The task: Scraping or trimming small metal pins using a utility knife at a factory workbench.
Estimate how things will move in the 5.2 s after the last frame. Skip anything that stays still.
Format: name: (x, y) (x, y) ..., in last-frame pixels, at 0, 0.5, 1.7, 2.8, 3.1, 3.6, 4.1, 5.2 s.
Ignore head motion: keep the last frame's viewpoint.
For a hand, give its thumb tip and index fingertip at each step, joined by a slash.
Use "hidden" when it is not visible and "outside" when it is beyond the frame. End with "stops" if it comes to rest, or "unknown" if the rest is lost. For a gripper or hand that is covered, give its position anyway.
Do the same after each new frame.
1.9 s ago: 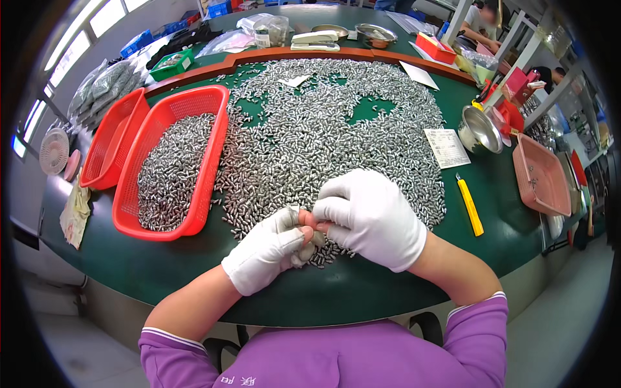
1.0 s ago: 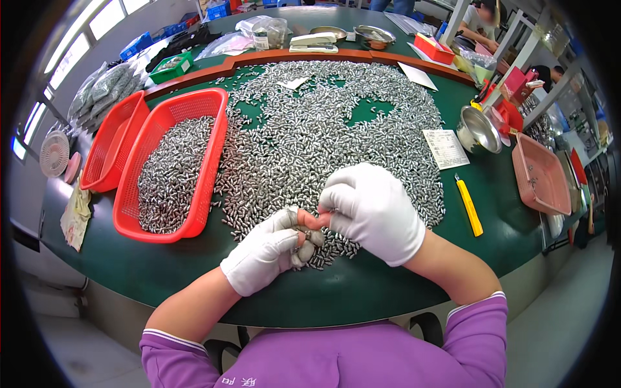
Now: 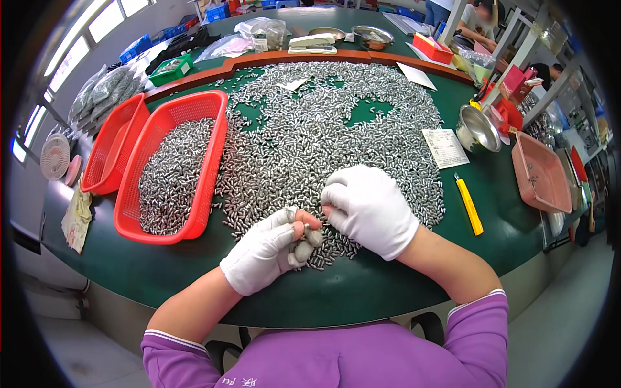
left hand: (301, 222)/(313, 223) (307, 226)/(310, 225) (301, 226)/(304, 225) (304, 228)/(307, 223) (298, 221)/(305, 221) (298, 221)/(303, 224) (291, 214)/(294, 217) (308, 230)/(306, 224)
right hand: (330, 210)/(332, 203) (321, 233)/(318, 220) (319, 215)/(317, 202) (316, 227)/(301, 208) (327, 217)/(328, 207) (327, 214)/(331, 209) (342, 218)/(344, 211) (316, 232)/(308, 215)

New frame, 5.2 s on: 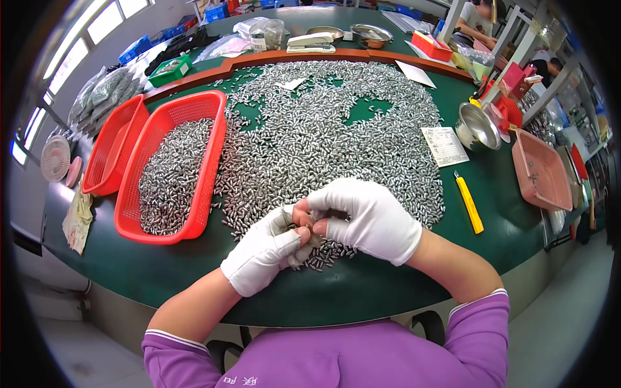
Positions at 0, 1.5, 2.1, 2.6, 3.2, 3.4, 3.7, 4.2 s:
yellow utility knife: (470, 203) (468, 198) (303, 299) (287, 293) (284, 291) (283, 291) (298, 287) (464, 189)
small metal pin: (310, 228) hidden (276, 281) (277, 281) (276, 281) (276, 281) (275, 278) (285, 211)
left hand: (306, 229)/(305, 224) (157, 188)/(151, 184) (270, 289)/(267, 286) (271, 284)/(267, 284) (273, 283)/(268, 285) (273, 284)/(268, 286) (269, 282)/(266, 281) (277, 213)/(280, 207)
right hand: (315, 232)/(306, 214) (459, 207)/(470, 189) (335, 301)/(309, 284) (317, 304)/(295, 281) (316, 303)/(293, 281) (315, 302)/(293, 281) (327, 293)/(306, 269) (453, 188)/(458, 169)

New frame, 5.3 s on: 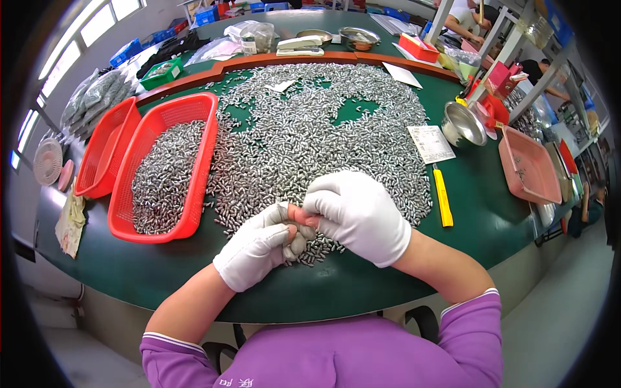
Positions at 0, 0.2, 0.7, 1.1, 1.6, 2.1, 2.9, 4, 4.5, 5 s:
left hand: (295, 228)/(304, 216) (294, 223)/(297, 217) (293, 216)/(297, 215) (290, 220)/(292, 218) (289, 210)/(298, 217) (293, 219)/(298, 214) (292, 220)/(297, 219) (267, 194)/(292, 212) (275, 203)/(297, 212) (298, 224)/(301, 222)
right hand: (313, 221)/(313, 210) (305, 224)/(302, 215) (325, 199)/(329, 192) (307, 222)/(310, 212) (351, 156)/(365, 130) (331, 190)/(332, 183) (334, 194)/(338, 186) (473, 104)/(475, 102) (327, 207)/(328, 197) (310, 226)/(311, 214)

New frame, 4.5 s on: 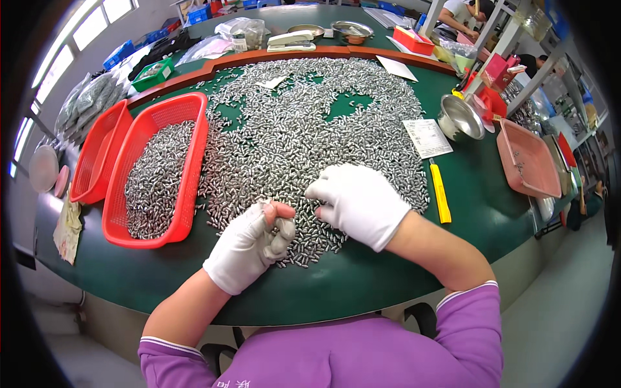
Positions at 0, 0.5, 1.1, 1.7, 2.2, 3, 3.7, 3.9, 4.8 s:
left hand: (265, 204)/(287, 213) (288, 225)/(292, 222) (284, 214)/(290, 221) (291, 225)/(294, 221) (283, 219)/(291, 221) (284, 221)/(289, 219) (286, 226)/(296, 216) stops
right hand: (319, 205)/(320, 195) (301, 227)/(301, 214) (320, 198)/(323, 190) (303, 227)/(296, 216) (324, 192)/(328, 186) (306, 215)/(295, 186) (303, 220)/(303, 210) (300, 229)/(295, 217) (307, 214)/(306, 205)

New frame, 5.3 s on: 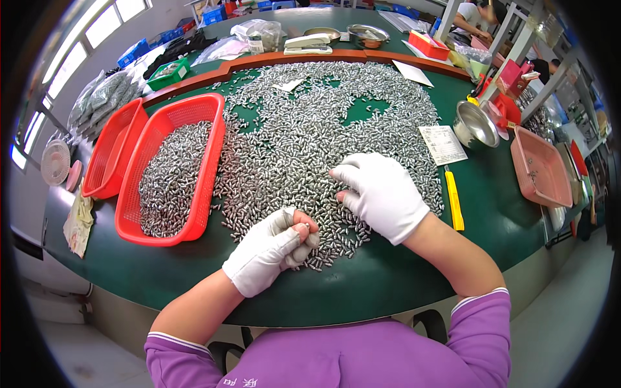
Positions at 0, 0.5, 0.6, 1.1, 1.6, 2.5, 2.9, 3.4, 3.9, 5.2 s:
left hand: (307, 226)/(309, 227) (302, 221)/(310, 227) (302, 221)/(310, 227) (306, 230)/(312, 224) (307, 226)/(310, 229) (307, 226)/(308, 226) (308, 233)/(312, 227) (308, 227)/(308, 226) (305, 225)/(307, 227) (298, 217)/(301, 220)
right hand: (341, 196)/(337, 180) (346, 199)/(350, 194) (345, 198)/(349, 194) (323, 216)/(325, 208) (348, 190)/(349, 180) (351, 186)/(353, 180) (328, 213)/(324, 207) (343, 197)/(335, 179) (324, 222)/(322, 210) (394, 137)/(404, 121)

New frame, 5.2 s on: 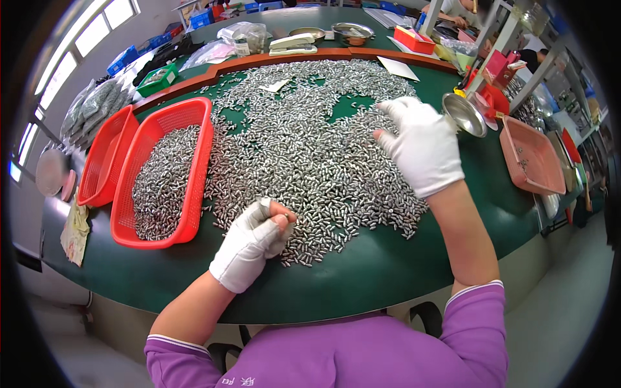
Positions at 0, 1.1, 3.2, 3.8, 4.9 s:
yellow utility knife: hidden (309, 293) (446, 173) (440, 195) (440, 195)
small metal pin: (292, 221) (263, 285) hidden hidden hidden
left hand: (283, 216)/(287, 218) (259, 291)/(256, 285) (236, 253)/(233, 254) (274, 202)/(274, 194) (301, 225)/(298, 221)
right hand: (376, 132)/(385, 116) (343, 304)/(318, 289) (438, 183)/(437, 160) (320, 206)/(322, 200) (315, 227)/(309, 214)

